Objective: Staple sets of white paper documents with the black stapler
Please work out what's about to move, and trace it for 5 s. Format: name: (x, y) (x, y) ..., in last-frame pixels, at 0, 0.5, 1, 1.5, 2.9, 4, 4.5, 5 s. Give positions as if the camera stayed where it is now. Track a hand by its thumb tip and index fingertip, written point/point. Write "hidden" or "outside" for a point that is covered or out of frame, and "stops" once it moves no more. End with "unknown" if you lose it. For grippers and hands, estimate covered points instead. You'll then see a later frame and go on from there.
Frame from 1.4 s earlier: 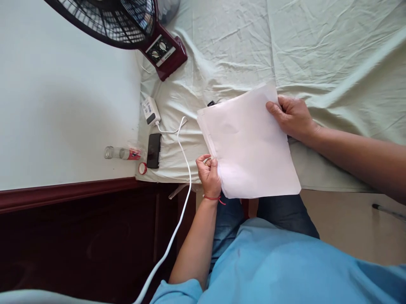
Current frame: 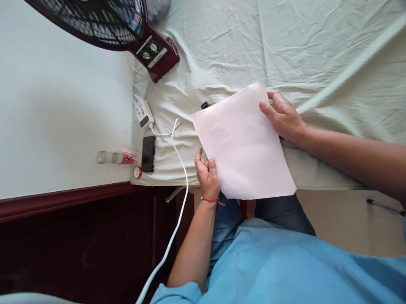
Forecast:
stack of white paper documents: (244, 144) (246, 146) (245, 148) (246, 151) (268, 191) (272, 192) (274, 192) (274, 195)
left hand: (212, 158)/(200, 150) (212, 155)/(214, 165) (209, 158)/(213, 167) (207, 158)/(214, 164) (216, 156)/(219, 165) (221, 155)/(222, 162) unknown
right hand: (258, 101)/(259, 102) (252, 111)/(261, 117) (254, 109)/(260, 120) unknown

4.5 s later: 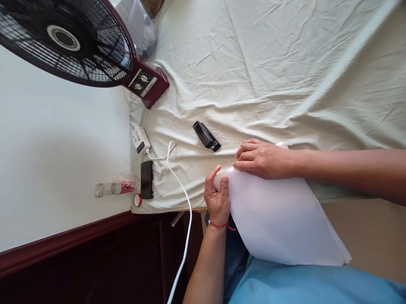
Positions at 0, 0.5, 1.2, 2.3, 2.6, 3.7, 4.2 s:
stack of white paper documents: (281, 211) (282, 214) (281, 215) (259, 172) (261, 177) (271, 168) (271, 165)
right hand: (240, 169)/(240, 170) (240, 170)/(246, 171) (241, 169)/(246, 170) (241, 129)/(250, 137) (242, 132)/(251, 138) (259, 117)/(267, 121) (256, 115)/(268, 118)

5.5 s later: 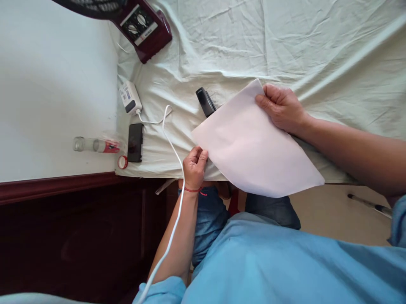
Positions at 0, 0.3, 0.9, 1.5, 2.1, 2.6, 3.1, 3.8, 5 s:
stack of white paper documents: (254, 144) (249, 141) (232, 132) (231, 123) (229, 121) (227, 118) (230, 121) (237, 126) (237, 121)
left hand: (207, 150)/(208, 154) (213, 154)/(210, 167) (202, 151)/(202, 160) (213, 155)/(208, 167) (213, 155)/(208, 167) (212, 155)/(208, 168) (215, 159)/(214, 163) (213, 156)/(212, 153) (212, 156)/(188, 142)

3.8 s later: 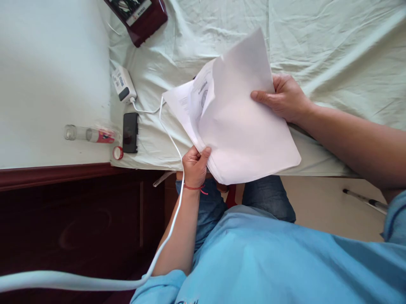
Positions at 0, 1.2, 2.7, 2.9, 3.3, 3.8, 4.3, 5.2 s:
stack of white paper documents: (236, 117) (236, 111) (233, 105) (234, 103) (235, 106) (236, 114) (234, 115) (237, 118)
left hand: (210, 147)/(209, 145) (209, 147)/(184, 133) (207, 148)/(194, 143) (206, 148)/(195, 144) (207, 150)/(209, 145) (213, 149)/(207, 155) (212, 150)/(189, 133) (211, 147)/(187, 128)
right hand: (249, 95)/(248, 92) (248, 91)/(254, 99) (253, 88)/(251, 93) (252, 87)/(251, 93) (255, 88)/(251, 95) (251, 92)/(249, 92) (249, 97)/(248, 94) (248, 97)/(244, 86)

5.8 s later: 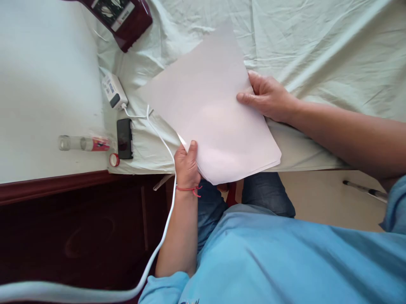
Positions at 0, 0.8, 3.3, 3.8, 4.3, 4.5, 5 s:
stack of white paper documents: (214, 111) (204, 123) (199, 130) (205, 138) (221, 146) (223, 147) (236, 147)
left hand: (196, 140)/(196, 137) (181, 140)/(181, 150) (173, 153)/(181, 154) (178, 147)/(182, 140) (193, 153)/(194, 145) (195, 157)/(187, 145) (207, 161)/(203, 152)
right hand: (231, 100)/(233, 91) (236, 103)/(239, 107) unknown

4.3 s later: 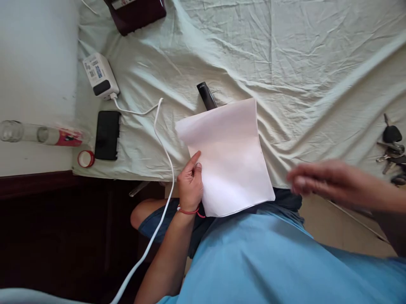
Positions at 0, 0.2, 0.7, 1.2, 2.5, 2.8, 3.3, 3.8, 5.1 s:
stack of white paper documents: (228, 157) (232, 158) (246, 161) (247, 166) (249, 170) (249, 172) (250, 172) (248, 163) (256, 153)
left hand: (200, 162)/(199, 152) (205, 167)/(192, 152) (218, 172)/(209, 160) (208, 149)/(202, 146) (207, 141)/(205, 133) (207, 140)/(206, 136) (214, 136)/(216, 136) (208, 127)/(200, 114) (202, 126)/(202, 105)
right hand: (280, 161)/(281, 143) (261, 131)/(263, 115) (262, 120)/(268, 124) (262, 128)/(275, 131) (259, 127)/(255, 113) (259, 126)/(255, 114) (259, 128)/(252, 114) (260, 127)/(262, 123) (273, 116)/(286, 125)

